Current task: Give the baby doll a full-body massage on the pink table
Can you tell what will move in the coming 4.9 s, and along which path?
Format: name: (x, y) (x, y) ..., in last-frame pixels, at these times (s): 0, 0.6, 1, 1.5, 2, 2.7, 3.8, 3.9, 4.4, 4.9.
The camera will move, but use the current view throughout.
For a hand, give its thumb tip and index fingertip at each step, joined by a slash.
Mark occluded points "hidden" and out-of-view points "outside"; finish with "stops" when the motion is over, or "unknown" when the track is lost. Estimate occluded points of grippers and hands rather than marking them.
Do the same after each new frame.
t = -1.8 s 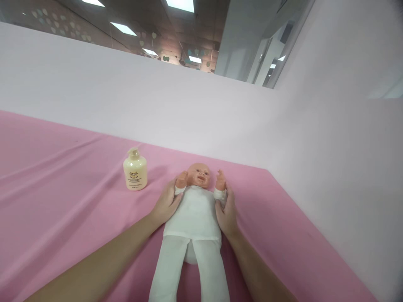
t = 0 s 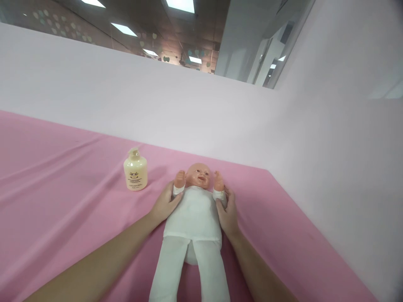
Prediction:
left hand: (182, 192)/(182, 183) (179, 188)/(176, 179) (182, 196)/(183, 187) (182, 199)/(184, 189) (177, 189)/(176, 174) (180, 191)/(179, 178) (180, 189)/(180, 181) (178, 188)/(180, 185) (174, 188)/(180, 186) (176, 199)/(179, 198)
right hand: (219, 198)/(224, 186) (218, 196)/(227, 187) (221, 202)/(230, 187) (220, 203)/(230, 186) (218, 196)/(226, 179) (216, 197)/(225, 181) (218, 198)/(225, 183) (218, 196)/(223, 183) (221, 197)/(220, 185) (217, 204)/(219, 205)

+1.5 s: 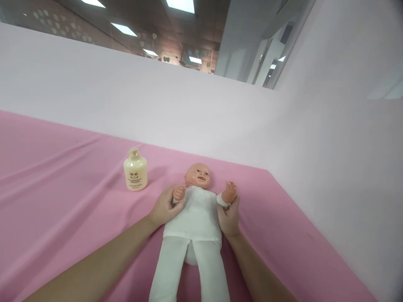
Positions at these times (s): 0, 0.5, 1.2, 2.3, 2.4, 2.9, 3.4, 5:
left hand: (182, 199)/(184, 189) (177, 189)/(176, 174) (180, 191)/(179, 178) (180, 189)/(180, 181) (178, 188)/(180, 185) (174, 188)/(179, 186) (176, 199)/(178, 198) (175, 194)/(182, 185)
right hand: (220, 203)/(230, 186) (218, 196)/(226, 179) (216, 197)/(225, 181) (217, 198)/(225, 183) (218, 196)/(223, 183) (221, 198)/(220, 186) (217, 204)/(219, 205) (224, 204)/(217, 194)

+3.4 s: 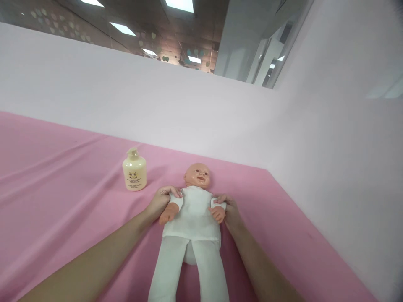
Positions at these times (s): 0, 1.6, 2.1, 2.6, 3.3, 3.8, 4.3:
left hand: (175, 199)/(178, 198) (174, 194)/(181, 185) (178, 195)/(176, 195) (176, 190)/(176, 182) (176, 190)/(176, 182) (176, 198)/(179, 192) (178, 196)/(179, 192)
right hand: (217, 203)/(218, 204) (223, 203)/(216, 194) (222, 202)/(223, 206) (222, 196)/(223, 188) (221, 199)/(220, 189) (218, 204)/(218, 201) (219, 203)/(218, 199)

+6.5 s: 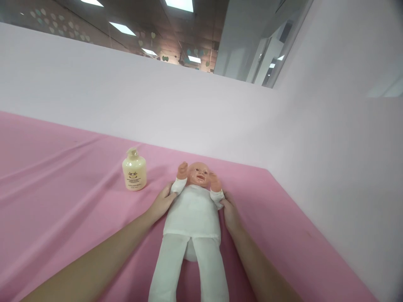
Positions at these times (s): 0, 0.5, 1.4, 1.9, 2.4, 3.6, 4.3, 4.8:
left hand: (178, 192)/(180, 184) (178, 186)/(179, 185) (177, 199)/(183, 194) (175, 195)/(182, 186) (179, 187)/(180, 186) (176, 191)/(180, 184) (178, 191)/(180, 186) (182, 198)/(183, 195)
right hand: (220, 200)/(216, 193) (220, 198)/(218, 194) (220, 206)/(220, 203) (219, 198)/(217, 194) (220, 195)/(220, 186) (220, 196)/(219, 189) (219, 196)/(217, 193) (217, 200)/(218, 199)

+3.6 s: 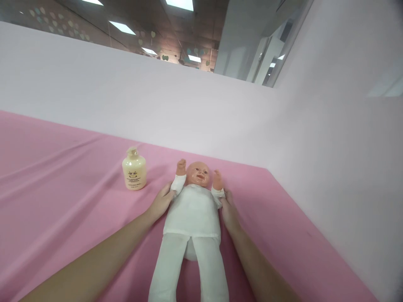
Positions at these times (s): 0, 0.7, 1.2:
left hand: (176, 190)/(180, 184) (178, 190)/(180, 186) (181, 198)/(183, 195)
right hand: (220, 196)/(219, 188) (219, 196)/(217, 192) (217, 200)/(218, 199)

